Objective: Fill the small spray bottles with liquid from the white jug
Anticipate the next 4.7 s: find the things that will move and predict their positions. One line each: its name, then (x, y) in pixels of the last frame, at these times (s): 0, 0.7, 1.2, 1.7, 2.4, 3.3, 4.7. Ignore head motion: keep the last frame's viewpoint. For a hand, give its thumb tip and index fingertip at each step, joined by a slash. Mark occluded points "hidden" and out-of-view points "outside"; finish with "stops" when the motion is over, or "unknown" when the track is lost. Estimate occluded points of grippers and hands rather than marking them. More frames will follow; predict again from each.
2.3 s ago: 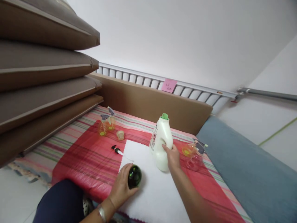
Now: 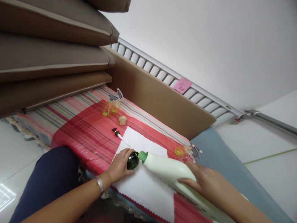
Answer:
white detergent jug with green spout: (181, 180) (181, 176) stops

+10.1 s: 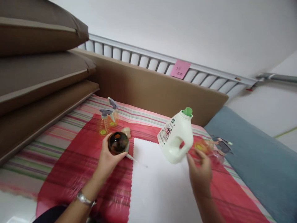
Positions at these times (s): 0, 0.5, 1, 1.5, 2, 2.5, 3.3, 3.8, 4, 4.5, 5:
dark green round bottle: (118, 143) (118, 145) (142, 164) (144, 169) (142, 166) stops
black pump head with white tube: (129, 157) (149, 155) (194, 150) (159, 157) (151, 157) (150, 157) (150, 158) (150, 157) (150, 156) (150, 157) (154, 156)
left hand: (125, 149)/(112, 133) (128, 153)/(115, 133) (145, 175)/(138, 150) (146, 180)/(141, 154) (145, 178)/(140, 151) (145, 178)/(140, 152) (145, 179)/(139, 151) (142, 177)/(139, 152) (142, 178)/(139, 152) (141, 175)/(138, 152) (143, 171)/(138, 150)

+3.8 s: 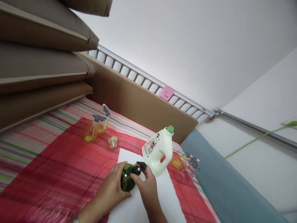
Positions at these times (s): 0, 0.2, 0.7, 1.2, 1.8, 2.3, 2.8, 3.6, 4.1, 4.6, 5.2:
dark green round bottle: (128, 178) (128, 177) (125, 178) (120, 178) (118, 175) (123, 177) (120, 179) (180, 192) (188, 193) (199, 193) (199, 193)
black pump head with white tube: (138, 168) (139, 168) (138, 169) (138, 168) (136, 167) (138, 170) (136, 170) (198, 186) (203, 186) (208, 185) (208, 185)
left hand: (126, 191)/(127, 163) (126, 192)/(127, 164) (125, 190)/(126, 164) (127, 185)/(125, 162) (130, 184)/(125, 162) (127, 187)/(127, 163) (129, 187)/(126, 163) unknown
right hand: (133, 175)/(136, 164) (134, 174)/(135, 162) (131, 173)/(134, 166) (133, 176)/(136, 164) (131, 174)/(135, 161) (134, 174)/(136, 164) (134, 176)/(136, 165) (200, 182)/(199, 182) unknown

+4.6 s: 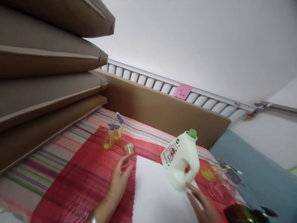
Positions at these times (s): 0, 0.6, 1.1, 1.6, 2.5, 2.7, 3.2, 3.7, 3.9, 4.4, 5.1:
yellow translucent spray bottle: (109, 140) (108, 141) (126, 155) (141, 175) hidden hidden outside outside outside outside outside
grey trigger spray head with tube: (114, 127) (113, 128) (137, 140) (157, 158) hidden hidden outside outside outside outside (126, 170)
left hand: (130, 165)/(129, 157) (119, 156)/(117, 150) (129, 161)/(116, 144) (143, 188)/(138, 161) unknown
right hand: (181, 188)/(179, 181) (113, 126)/(116, 126) (138, 138)/(140, 143) (168, 159)/(164, 149) unknown

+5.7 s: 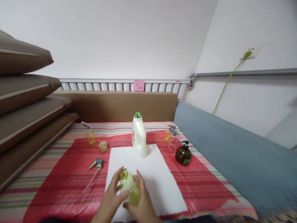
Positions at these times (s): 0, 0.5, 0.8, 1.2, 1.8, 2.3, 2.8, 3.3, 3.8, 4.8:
white detergent jug with green spout: (139, 136) (139, 136) (138, 136) (142, 142) (166, 185) (167, 186) (165, 186) (165, 185) stops
yellow translucent spray bottle: (129, 187) (122, 181) (123, 184) (124, 182) (123, 182) (125, 182) stops
left hand: (124, 184)/(120, 168) (126, 183)/(120, 171) (126, 188)/(122, 173) (125, 189)/(122, 173) (128, 188)/(123, 173) (129, 189)/(124, 173) stops
right hand: (127, 204)/(137, 172) (142, 154)/(145, 146) (140, 138)/(141, 137) (144, 138)/(146, 137) (166, 175)/(170, 172) (164, 178)/(168, 172) (164, 176)/(165, 170) (164, 174)/(164, 167) (162, 173)/(164, 165) (161, 173)/(164, 165)

